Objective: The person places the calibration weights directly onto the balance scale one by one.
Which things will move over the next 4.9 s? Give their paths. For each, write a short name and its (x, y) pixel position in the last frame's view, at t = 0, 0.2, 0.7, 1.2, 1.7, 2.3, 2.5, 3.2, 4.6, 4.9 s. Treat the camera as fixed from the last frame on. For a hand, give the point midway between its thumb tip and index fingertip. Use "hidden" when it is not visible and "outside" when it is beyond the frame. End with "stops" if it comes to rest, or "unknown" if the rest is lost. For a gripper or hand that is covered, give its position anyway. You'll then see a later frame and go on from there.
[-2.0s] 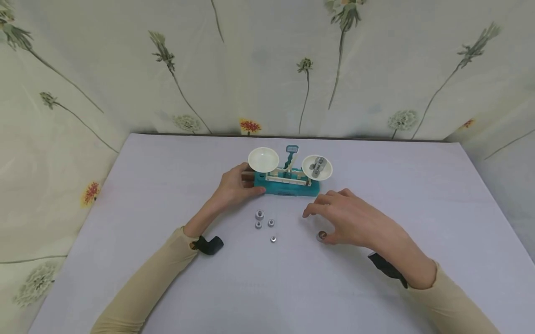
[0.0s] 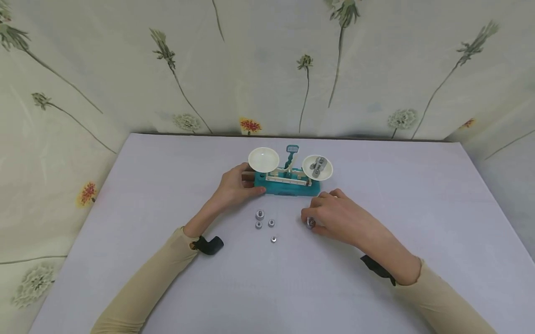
large silver calibration weight: (311, 223) (311, 222) (311, 222) (312, 219) (311, 217) (315, 209) (317, 205) (323, 189) (327, 168) (326, 169)
right hand: (319, 224) (319, 224) (319, 224) (318, 221) (319, 220) (323, 213) (325, 209) (331, 194) (333, 173) (333, 173)

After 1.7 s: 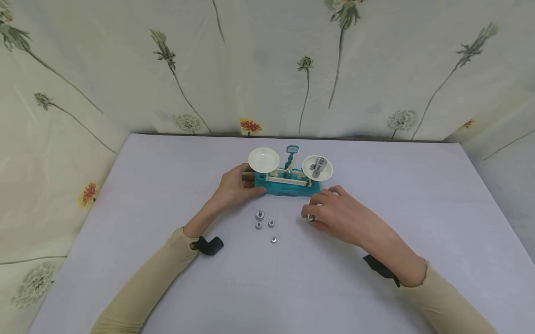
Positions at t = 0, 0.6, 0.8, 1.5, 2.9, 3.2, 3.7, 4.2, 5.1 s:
large silver calibration weight: (311, 218) (315, 210) (317, 206) (323, 190) (326, 170) (326, 170) (323, 169) stops
right hand: (318, 220) (322, 214) (324, 210) (330, 195) (332, 174) stops

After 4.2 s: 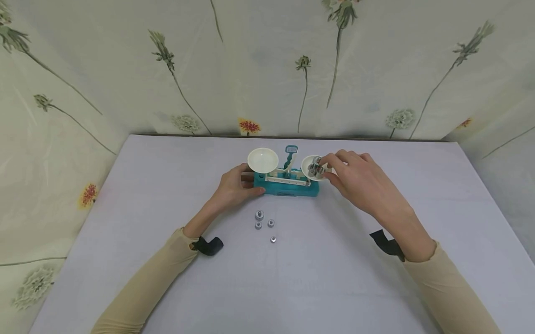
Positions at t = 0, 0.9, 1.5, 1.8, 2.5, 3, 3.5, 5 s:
left hand: (271, 179) (271, 179) (270, 178) (265, 178) (264, 183) (263, 184) (263, 184) (273, 211)
right hand: (333, 172) (331, 170) (331, 169) (329, 175) (325, 181) stops

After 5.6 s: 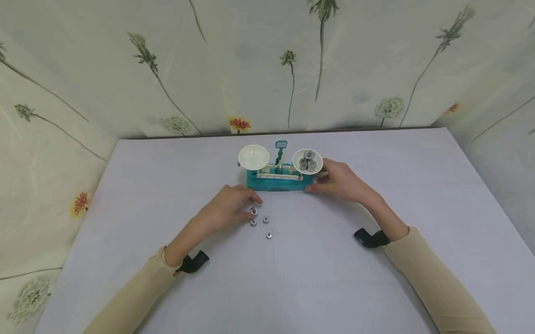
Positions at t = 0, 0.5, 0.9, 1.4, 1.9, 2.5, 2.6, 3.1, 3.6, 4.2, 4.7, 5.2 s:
large silver calibration weight: (253, 212) (254, 212) (254, 212) (254, 210) (253, 210) (252, 208) (251, 205) (245, 197) (238, 187) (236, 176) (239, 165) (245, 156)
left hand: (268, 210) (267, 212) (268, 214) (267, 214) (266, 214) (265, 211) (265, 209) (260, 200) (252, 190) (251, 178) (253, 168) (258, 159)

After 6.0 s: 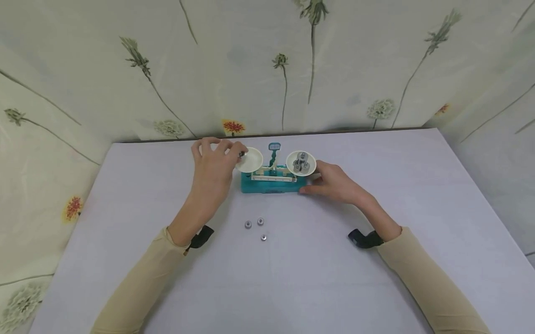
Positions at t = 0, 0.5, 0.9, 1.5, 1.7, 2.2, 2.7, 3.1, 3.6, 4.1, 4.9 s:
left hand: (253, 156) (255, 154) (249, 153) (254, 158) (254, 161) (255, 170) (261, 181) (264, 190) (264, 199) (263, 210) (265, 222)

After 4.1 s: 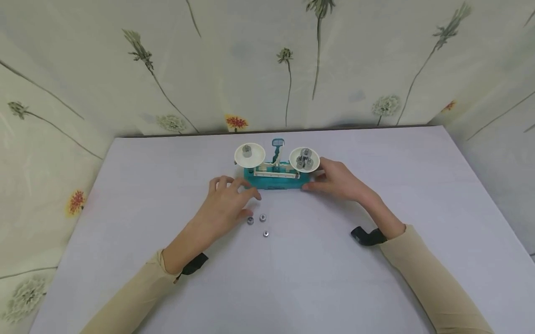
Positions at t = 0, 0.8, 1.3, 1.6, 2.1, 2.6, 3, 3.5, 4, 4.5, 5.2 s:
small silver calibration weight: (250, 221) (251, 220) (251, 220) (251, 219) (250, 217) hidden hidden hidden hidden hidden (250, 168)
left hand: (266, 206) (267, 218) (266, 221) (266, 221) (263, 219) (262, 215) (260, 208) (260, 199) (260, 187) (261, 180) (263, 169)

